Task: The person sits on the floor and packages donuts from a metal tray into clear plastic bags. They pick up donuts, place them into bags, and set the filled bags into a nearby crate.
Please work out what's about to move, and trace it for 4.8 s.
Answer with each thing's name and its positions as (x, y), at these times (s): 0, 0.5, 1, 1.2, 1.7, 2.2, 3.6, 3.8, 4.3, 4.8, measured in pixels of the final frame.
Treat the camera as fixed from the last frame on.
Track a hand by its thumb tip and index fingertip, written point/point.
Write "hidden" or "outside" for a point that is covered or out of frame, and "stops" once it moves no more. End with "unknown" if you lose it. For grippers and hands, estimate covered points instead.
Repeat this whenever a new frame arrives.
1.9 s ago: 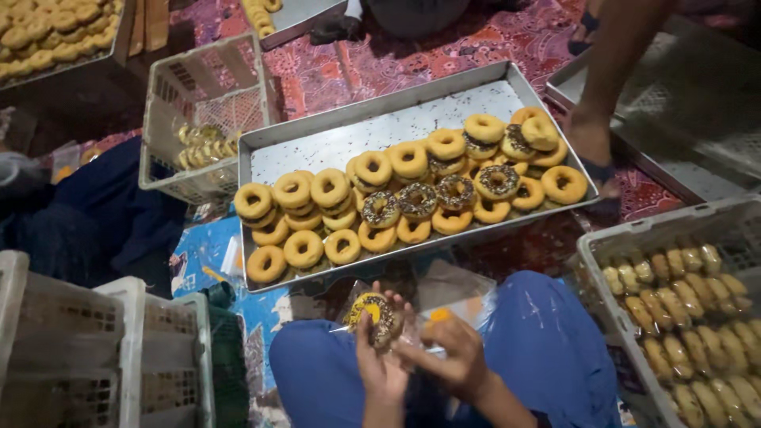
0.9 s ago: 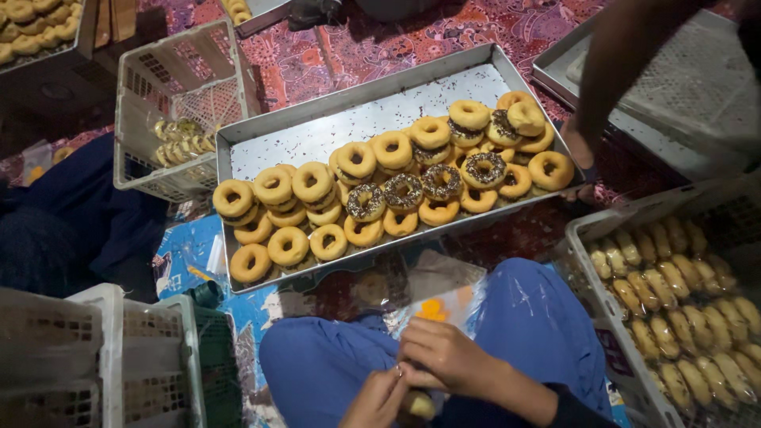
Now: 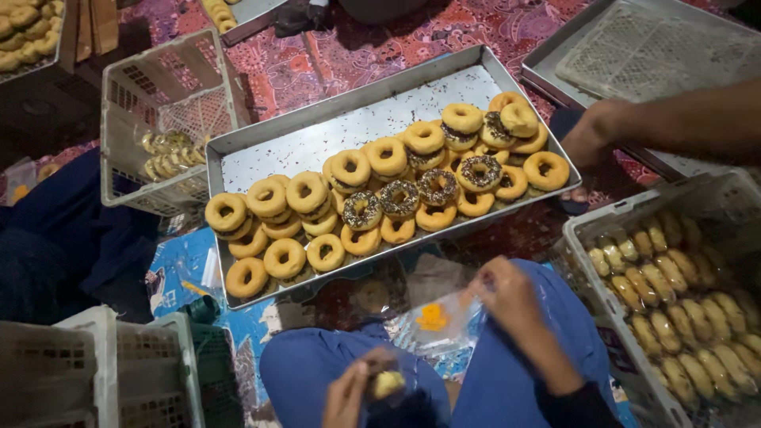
sprinkled donut in clear bag: (385, 383) (397, 348) (368, 403) (336, 384) (365, 314) (381, 293) (688, 417) outside hidden hidden
clear plastic bag with yellow logo: hidden hidden hidden hidden hidden hidden hidden hidden (425, 322) (441, 311)
left hand: (362, 365)/(378, 350) (367, 365)/(340, 334) (333, 361)/(341, 362) (299, 373)/(301, 373) (348, 324)/(343, 332) (364, 293)/(355, 289) (389, 296)/(365, 275) (357, 320)/(332, 298) (316, 358)/(298, 347) (443, 317)/(441, 304)
right hand: (478, 287)/(485, 279) (405, 373)/(401, 306) (367, 373)/(364, 355) (349, 354)/(348, 358) (368, 318)/(382, 301) (372, 318)/(396, 274) (674, 395)/(694, 385) (623, 340)/(628, 318) (417, 300)/(417, 292) (446, 332)/(437, 310)

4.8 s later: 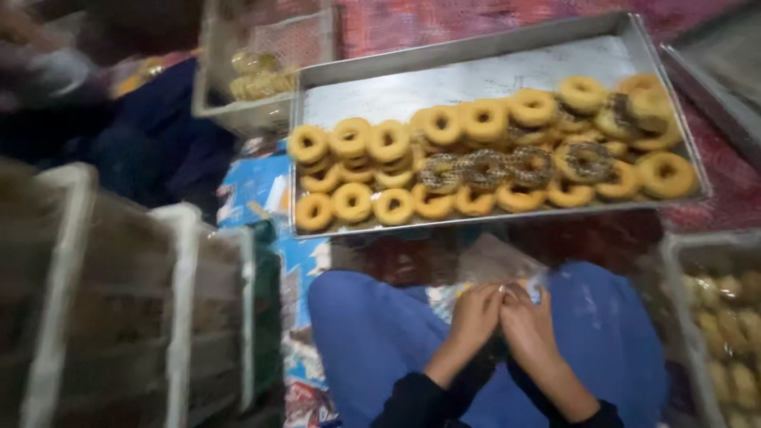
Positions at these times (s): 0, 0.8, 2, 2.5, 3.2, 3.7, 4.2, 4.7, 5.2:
chocolate sprinkled donut: (585, 160) (576, 187) (446, 391) (442, 387) (438, 382) (385, 321) (411, 362) (382, 330) hidden
clear plastic bag with yellow logo: (505, 291) (385, 268) (448, 381) (446, 381) (439, 378) (380, 322) (410, 357) (382, 330) hidden
left hand: (510, 297)/(508, 285) (360, 258)/(374, 250) (451, 342)/(455, 331) (448, 356)/(443, 358) (436, 359)/(433, 357) (361, 319)/(369, 302) (386, 319)/(396, 318) (357, 328)/(354, 333) (425, 270)/(411, 272)
right hand: (505, 313)/(500, 289) (552, 208)/(603, 186) (456, 343)/(442, 316) (448, 354)/(442, 336) (438, 356)/(431, 338) (541, 277)/(553, 251) (410, 336)/(412, 298) (406, 333)/(403, 333) (482, 285)/(484, 287)

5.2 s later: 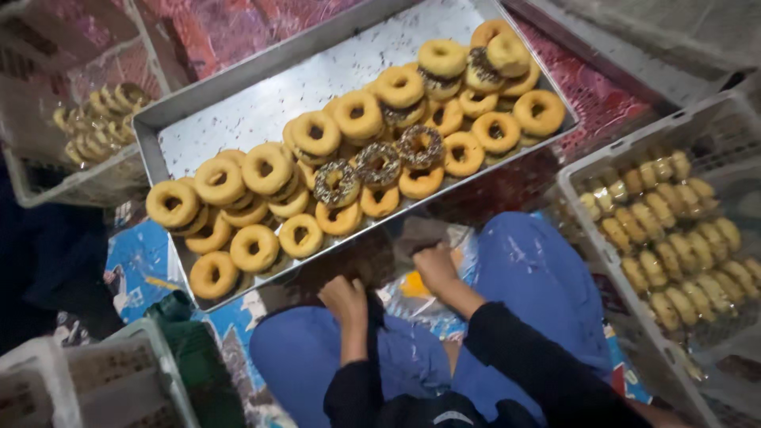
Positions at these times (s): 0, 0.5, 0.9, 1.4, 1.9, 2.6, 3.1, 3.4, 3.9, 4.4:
chocolate sprinkled donut: (421, 146) (421, 146) (424, 146) (343, 294) (416, 366) (407, 399) (313, 327) (357, 369) (310, 328) (344, 280)
clear plastic bag with yellow logo: (422, 271) (422, 279) (328, 297) (343, 308) (409, 373) (403, 410) (308, 339) (350, 372) (309, 332) (343, 281)
left hand: (362, 274)/(349, 281) (396, 281)/(397, 266) (299, 297)/(314, 284) (318, 305)/(316, 277) (392, 348)/(394, 330) (386, 366)/(387, 370) (295, 382)/(285, 350) (319, 378)/(313, 361) (292, 362)/(293, 359) (326, 288)/(319, 288)
right hand: (419, 269)/(421, 270) (418, 313)/(410, 284) (418, 171)/(442, 140) (368, 346)/(368, 305) (385, 346)/(380, 324) (392, 395)/(374, 377) (414, 321)/(399, 261) (350, 374)/(351, 309) (347, 327)/(343, 327) (409, 276)/(421, 263)

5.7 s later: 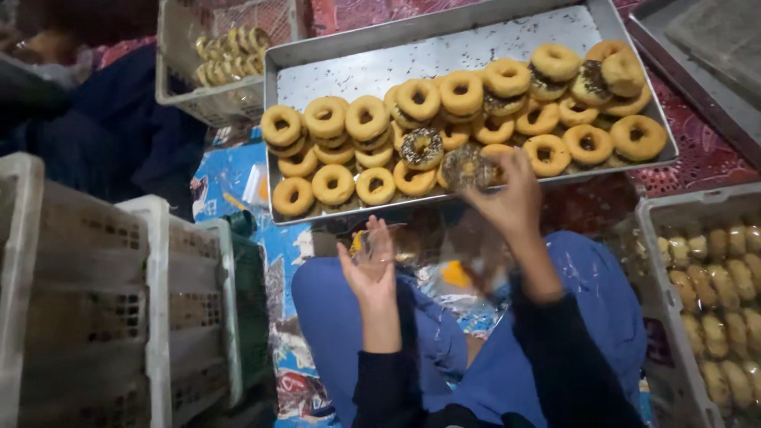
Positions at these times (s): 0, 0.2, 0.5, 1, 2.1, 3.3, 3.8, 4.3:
chocolate sprinkled donut: hidden hidden hidden (400, 248) (400, 248) (431, 238) (607, 345) (734, 410)
chocolate sprinkled donut: (468, 169) (425, 270) (405, 260) (450, 336) (390, 329) (441, 232) (625, 360) outside
clear plastic bag with yellow logo: hidden hidden hidden (400, 248) (400, 248) (431, 238) (607, 345) (734, 410)
clear plastic bag with yellow logo: (366, 244) (379, 249) (380, 249) (447, 327) (391, 321) (438, 233) (604, 360) (754, 407)
left hand: (338, 246)/(356, 239) (355, 247)/(372, 231) (368, 244)/(382, 220) (438, 299)/(445, 292) (366, 281)/(373, 277) (430, 244)/(414, 230) (547, 326)/(534, 276) (474, 291)/(484, 265)
right hand: (457, 199)/(483, 168) (425, 284)/(445, 252) (417, 291)/(418, 267) (443, 293)/(434, 271) (390, 306)/(383, 264) (439, 256)/(456, 230) (591, 360)/(634, 317) (716, 410)/outside

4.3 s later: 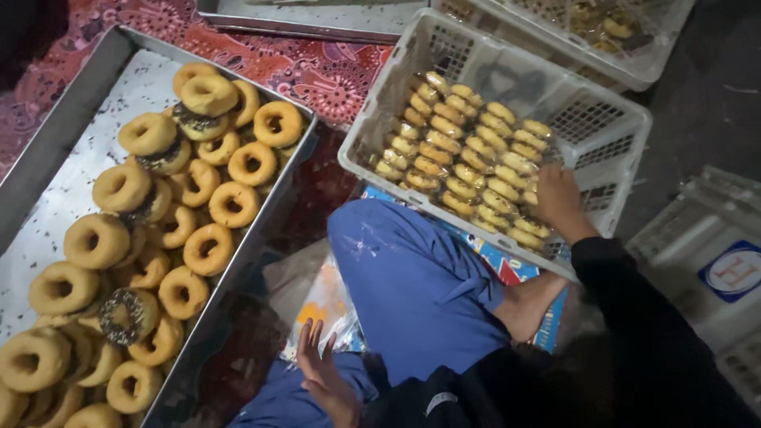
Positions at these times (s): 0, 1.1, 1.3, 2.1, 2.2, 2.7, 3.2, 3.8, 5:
chocolate sprinkled donut: (127, 316) (127, 316) (127, 316) outside outside outside outside outside outside
clear plastic bag with yellow logo: hidden (281, 322) (257, 345) outside outside outside outside outside outside
left hand: (303, 382)/(304, 328) (276, 376)/(257, 374) (302, 348)/(290, 330) outside outside outside outside outside outside
right hand: (528, 207)/(541, 178) (305, 319)/(297, 317) (306, 339)/(276, 335) outside outside outside outside outside outside

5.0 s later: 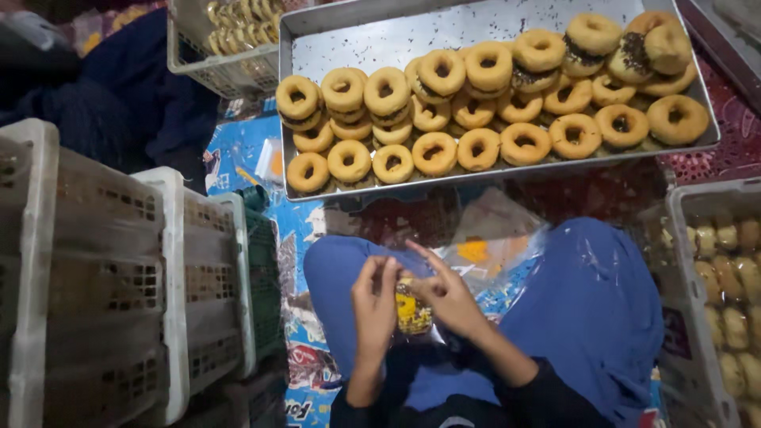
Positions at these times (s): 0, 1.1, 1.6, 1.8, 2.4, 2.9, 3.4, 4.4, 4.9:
chocolate sprinkled donut: (410, 309) (393, 264) (366, 242) (376, 282) (424, 216) stops
golden ring donut: (621, 126) (621, 126) (621, 126) (621, 126) (621, 126) (621, 126) (602, 118) (481, 312) (444, 287)
clear plastic bag with yellow logo: (410, 304) (392, 253) (366, 241) (377, 282) (424, 216) stops
clear plastic bag with yellow logo: hidden hidden hidden hidden (493, 225) (447, 221) (429, 214) (483, 306) (445, 285)
left hand: (390, 263)/(396, 262) (360, 232)/(364, 231) (345, 252)/(342, 255) (359, 280)/(356, 286) (488, 218)/(480, 220) (429, 208)/(442, 206) (402, 216)/(430, 204) (466, 273)/(475, 263) (432, 265)/(440, 250)
right hand: (413, 283)/(415, 242) (407, 223)/(403, 227) (396, 253)/(394, 255) (421, 276)/(425, 282) (498, 238)/(497, 234) (537, 170)/(552, 160) (575, 134)/(624, 91) (480, 268)/(474, 250) (533, 223)/(537, 219)

